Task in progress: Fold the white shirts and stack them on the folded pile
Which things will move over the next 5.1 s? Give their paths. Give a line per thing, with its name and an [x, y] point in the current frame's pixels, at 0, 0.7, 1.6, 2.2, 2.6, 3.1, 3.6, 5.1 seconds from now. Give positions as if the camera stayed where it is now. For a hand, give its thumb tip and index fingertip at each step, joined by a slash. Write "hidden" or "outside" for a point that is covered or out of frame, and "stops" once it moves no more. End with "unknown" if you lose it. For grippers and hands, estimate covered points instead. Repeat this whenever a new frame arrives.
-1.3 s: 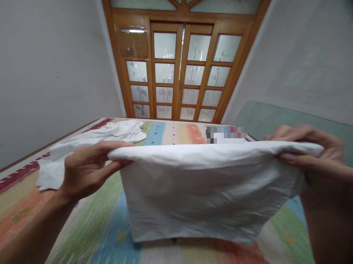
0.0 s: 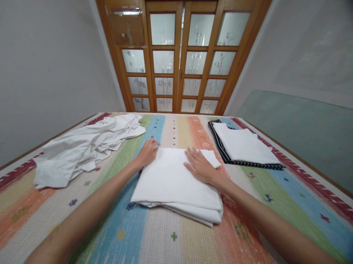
white folded shirt: [178, 182] [179, 176] [183, 181] [188, 181] [196, 175] [243, 135] [244, 146] [247, 142]
left hand: [157, 148]/[161, 146] [168, 150]/[167, 152] [161, 175]/[153, 175] [167, 179]/[166, 173] [173, 176]/[173, 162] [221, 135]/[212, 123] [237, 162]/[223, 143] [236, 163]/[234, 150]
right hand: [186, 163]/[185, 153] [179, 210]/[163, 196] [209, 173]/[207, 174] [205, 175]/[198, 175] [215, 167]/[209, 159] [264, 132]/[260, 123] [262, 146]/[265, 144] unknown

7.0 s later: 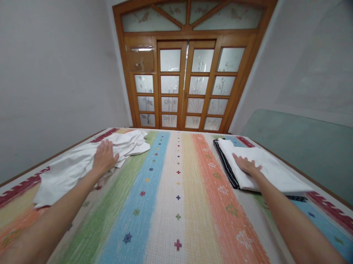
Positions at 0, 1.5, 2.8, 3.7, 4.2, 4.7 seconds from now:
white long-sleeved button shirt: [91, 159] [144, 181] [168, 191] [170, 185] [171, 195] [167, 201]
left hand: [118, 153]/[112, 142] [199, 172]/[193, 175] [178, 173]/[178, 171] [153, 155]/[146, 145] [154, 163]/[151, 160] [154, 168]/[150, 161]
right hand: [233, 153]/[239, 157] [224, 158]/[224, 152] [172, 159]/[172, 154] [198, 164]/[194, 160] [197, 170]/[196, 171] [195, 170]/[196, 169]

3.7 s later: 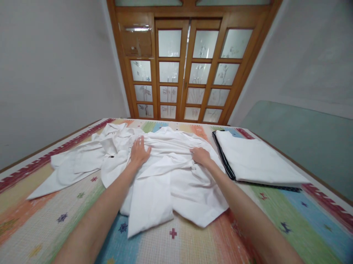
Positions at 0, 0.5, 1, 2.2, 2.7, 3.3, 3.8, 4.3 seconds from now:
white long-sleeved button shirt: [165, 176] [166, 185] [165, 190] [165, 189] [167, 190] [166, 187] [167, 179] [171, 183]
left hand: [150, 146]/[142, 136] [150, 154]/[147, 151] [150, 159]/[146, 152] [152, 162]/[153, 154] [140, 158]/[139, 160] [134, 130]/[136, 132] [147, 142]/[149, 138] [176, 167]/[182, 156]
right hand: [195, 155]/[191, 151] [194, 161]/[193, 162] [192, 161]/[193, 160] [195, 162]/[191, 160] [197, 162]/[192, 160] [201, 159]/[192, 157] [199, 156]/[191, 152] [180, 140]/[176, 142]

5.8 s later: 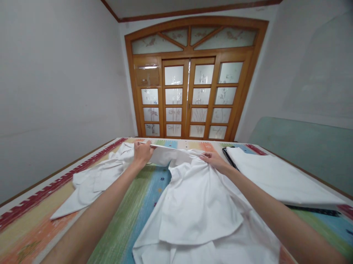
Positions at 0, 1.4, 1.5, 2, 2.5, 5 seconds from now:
white long-sleeved button shirt: [199, 205] [185, 223] [184, 219] [173, 214] [173, 215] [187, 194]
left hand: [153, 146]/[152, 146] [207, 175]/[207, 161] [209, 189]/[212, 174] [155, 163]/[151, 157] [160, 158]/[158, 159] [159, 143]/[155, 144]
right hand: [198, 157]/[200, 160] [151, 210]/[146, 201] [154, 214]/[148, 208] [186, 182]/[186, 171] [185, 179]/[186, 172] [207, 152]/[208, 147]

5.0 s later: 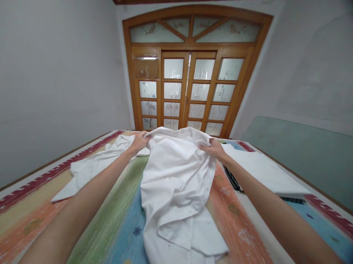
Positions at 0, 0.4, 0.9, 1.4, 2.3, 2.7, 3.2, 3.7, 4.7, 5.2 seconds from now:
white long-sleeved button shirt: [178, 183] [175, 172] [178, 181] [178, 175] [179, 159] [179, 181] [180, 189] [182, 188] [179, 190] [172, 179]
left hand: [154, 137]/[150, 138] [146, 133]/[142, 133] [142, 157]/[139, 157] [139, 145]/[137, 145] [120, 137]/[117, 140] [135, 144]/[131, 147] [140, 158]/[141, 156] [141, 159]/[139, 159] [141, 159]/[136, 165] [129, 159]/[128, 159]
right hand: [198, 146]/[199, 142] [213, 135]/[214, 134] [214, 149]/[209, 149] [223, 157]/[221, 154] [254, 148]/[249, 149] [225, 159]/[219, 154] [196, 170]/[191, 171] [212, 151]/[211, 149] [179, 148]/[178, 148] [177, 141]/[177, 141]

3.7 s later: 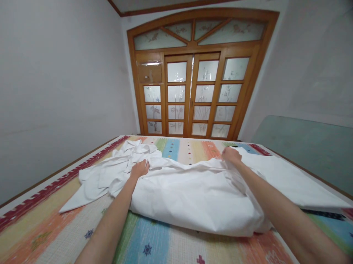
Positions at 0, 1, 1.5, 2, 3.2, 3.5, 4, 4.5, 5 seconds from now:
white long-sleeved button shirt: [193, 197] [190, 200] [182, 188] [195, 192] [184, 185] [184, 185] [185, 185] [180, 175] [176, 170]
left hand: [148, 165]/[146, 166] [148, 166]/[143, 173] [136, 168]/[136, 168] [175, 198]/[175, 202] [96, 150]/[87, 150] [111, 170]/[108, 164] [139, 179]/[139, 169] [131, 180]/[131, 175] [133, 178]/[130, 174]
right hand: [223, 155]/[222, 153] [187, 153]/[186, 153] [185, 145]/[184, 146] [175, 163]/[181, 167] [205, 158]/[204, 157] [198, 160]/[197, 160] [191, 164]/[191, 161] [187, 157]/[189, 155] [188, 157]/[187, 154]

